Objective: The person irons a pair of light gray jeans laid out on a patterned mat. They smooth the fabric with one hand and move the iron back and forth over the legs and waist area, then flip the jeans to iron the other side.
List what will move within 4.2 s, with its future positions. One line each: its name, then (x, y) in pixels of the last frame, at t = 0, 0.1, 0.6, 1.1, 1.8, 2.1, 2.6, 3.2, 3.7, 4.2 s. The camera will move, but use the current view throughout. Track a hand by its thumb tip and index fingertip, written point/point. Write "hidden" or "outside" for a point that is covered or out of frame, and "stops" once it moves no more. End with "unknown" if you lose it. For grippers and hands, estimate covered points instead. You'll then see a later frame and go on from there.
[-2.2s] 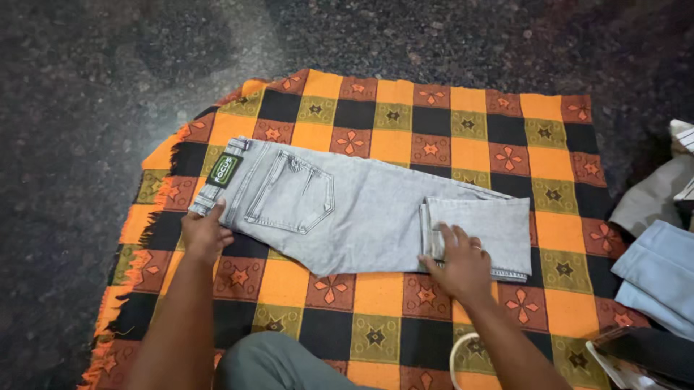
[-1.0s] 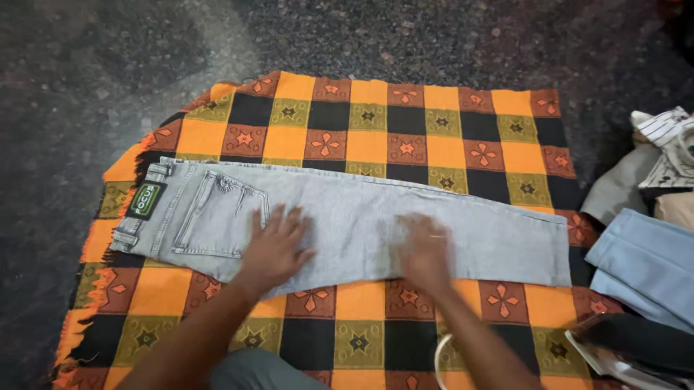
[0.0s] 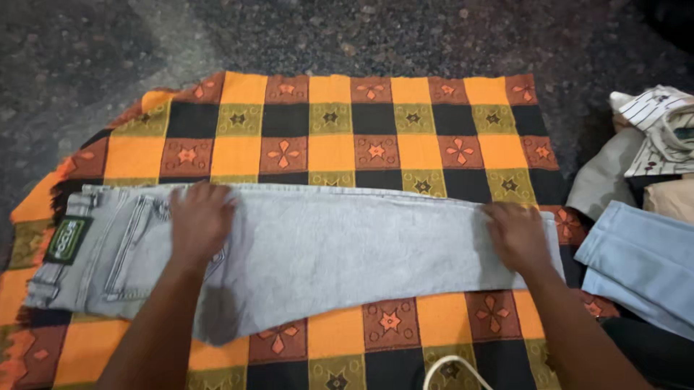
white corded clothes iron: (653, 349) (653, 349) (653, 349) (653, 349) (653, 349) (653, 349) (635, 323) (486, 249) (472, 258) (477, 270)
left hand: (233, 205)/(227, 190) (255, 193)/(248, 183) (262, 212)/(251, 187) (315, 258)/(293, 221) (282, 285)/(264, 243) (294, 294)/(270, 253) (309, 302)/(306, 275) (327, 297)/(326, 266) (325, 296)/(318, 261) (323, 295)/(316, 260)
right hand: (490, 225)/(489, 208) (475, 216)/(478, 207) (469, 217)/(473, 198) (400, 242)/(424, 207) outside outside (660, 350)/(658, 333) (466, 255)/(465, 235) (455, 270)/(453, 254) (461, 287)/(463, 272)

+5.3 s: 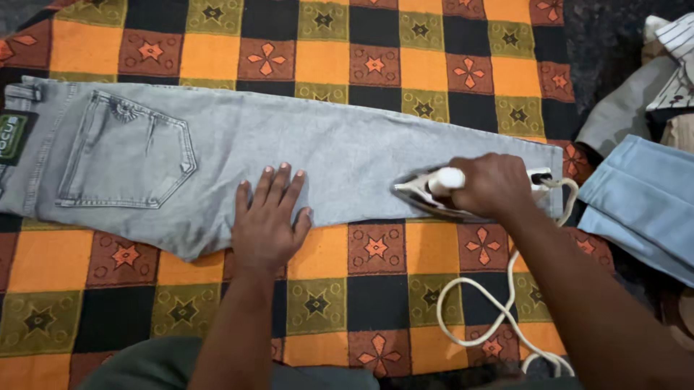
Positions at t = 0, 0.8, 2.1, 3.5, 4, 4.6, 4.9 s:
white corded clothes iron: (468, 191) (461, 192) (465, 170) (445, 154) (510, 164) (440, 154) (431, 180)
right hand: (442, 187)/(455, 176) (445, 191)/(445, 179) (439, 175)/(450, 154) (417, 141)/(435, 129) (495, 147)/(505, 134) (426, 139)/(431, 123) (413, 189)/(416, 172)

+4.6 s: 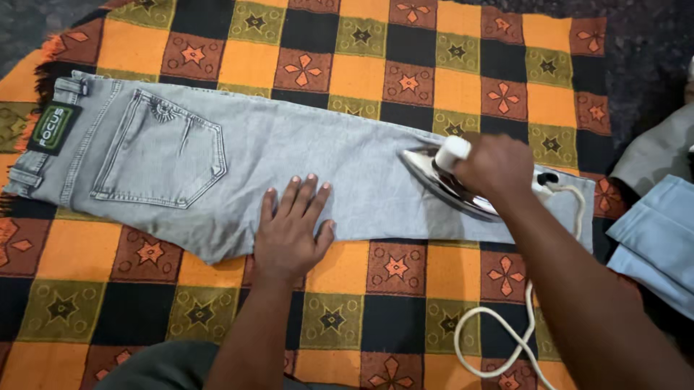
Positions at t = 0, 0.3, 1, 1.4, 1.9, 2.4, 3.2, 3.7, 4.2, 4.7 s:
white corded clothes iron: (473, 178) (461, 204) (464, 234) (465, 206) (474, 202) (481, 187) (499, 196) (497, 211) (504, 191) (516, 216)
left hand: (328, 220)/(325, 183) (327, 221)/(324, 183) (326, 218)/(323, 181) (328, 217)/(323, 181) (327, 218)/(325, 182) (329, 218)/(325, 183) (329, 217)/(326, 180) (334, 188)/(329, 147) stops
right hand: (457, 160)/(463, 145) (440, 210)/(444, 192) (469, 198)/(466, 222) (466, 165)/(462, 186) (478, 159)/(480, 185) (481, 146)/(484, 168) (501, 155)/(501, 181) (500, 173)/(501, 187) (509, 151)/(515, 168) (522, 177)/(524, 194)

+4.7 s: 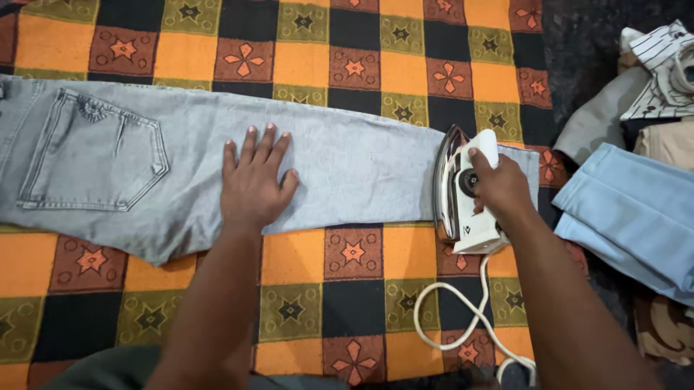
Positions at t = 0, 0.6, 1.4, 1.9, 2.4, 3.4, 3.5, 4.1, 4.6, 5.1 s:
white corded clothes iron: (470, 192) (483, 185) (502, 167) (501, 194) (508, 159) (533, 203) (532, 199) (493, 196) (469, 164) (451, 207)
right hand: (472, 153)/(476, 170) (486, 149)/(487, 167) (508, 127)/(509, 152) (504, 155)/(511, 176) (506, 119)/(526, 137) (533, 165)/(539, 195) (530, 162)/(541, 194) (505, 155)/(499, 176) (474, 121)/(471, 136) (459, 212)/(450, 193)

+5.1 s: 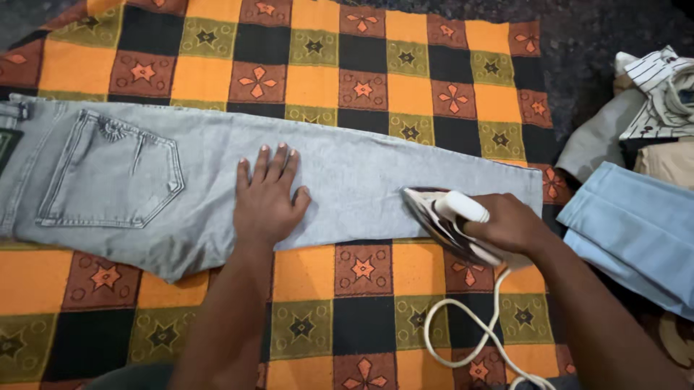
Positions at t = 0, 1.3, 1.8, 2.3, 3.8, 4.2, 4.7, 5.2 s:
white corded clothes iron: (461, 225) (421, 201) (417, 218) (426, 184) (404, 201) (385, 189) (402, 206) (300, 193)
left hand: (301, 189)/(291, 152) (296, 188)/(291, 155) (295, 190)/(290, 156) (294, 191)/(289, 157) (290, 194)/(286, 160) (286, 196)/(281, 159) (165, 206)/(157, 160) (156, 206)/(142, 157)
right hand: (469, 230)/(459, 212) (407, 189)/(417, 173) (412, 236)/(409, 216) (409, 169)/(423, 159) (389, 192)/(400, 183) (374, 181)/(378, 167) (394, 205)/(395, 188) (286, 190)/(287, 171)

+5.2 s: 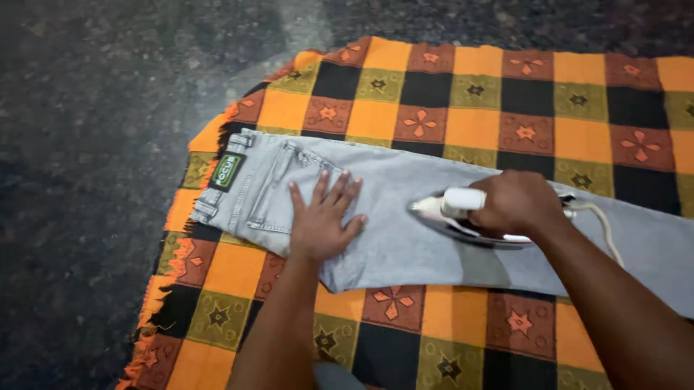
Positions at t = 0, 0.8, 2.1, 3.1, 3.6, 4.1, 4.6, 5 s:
white corded clothes iron: (486, 217) (474, 203) (504, 258) (441, 258) (469, 247) (407, 246) (382, 219) (334, 222)
left hand: (363, 217)/(357, 179) (320, 177)/(299, 151) (339, 265)/(340, 232) (335, 261)/(333, 227) (339, 267)/(330, 224) (336, 269)/(295, 209) (233, 222)/(223, 198) (233, 220)/(222, 197)
right hand: (475, 213)/(471, 195) (461, 190)/(467, 175) (501, 263)/(492, 251) (436, 256)/(425, 245) (462, 243)/(461, 234) (400, 242)/(401, 232) (370, 206)/(378, 197) (331, 215)/(334, 206)

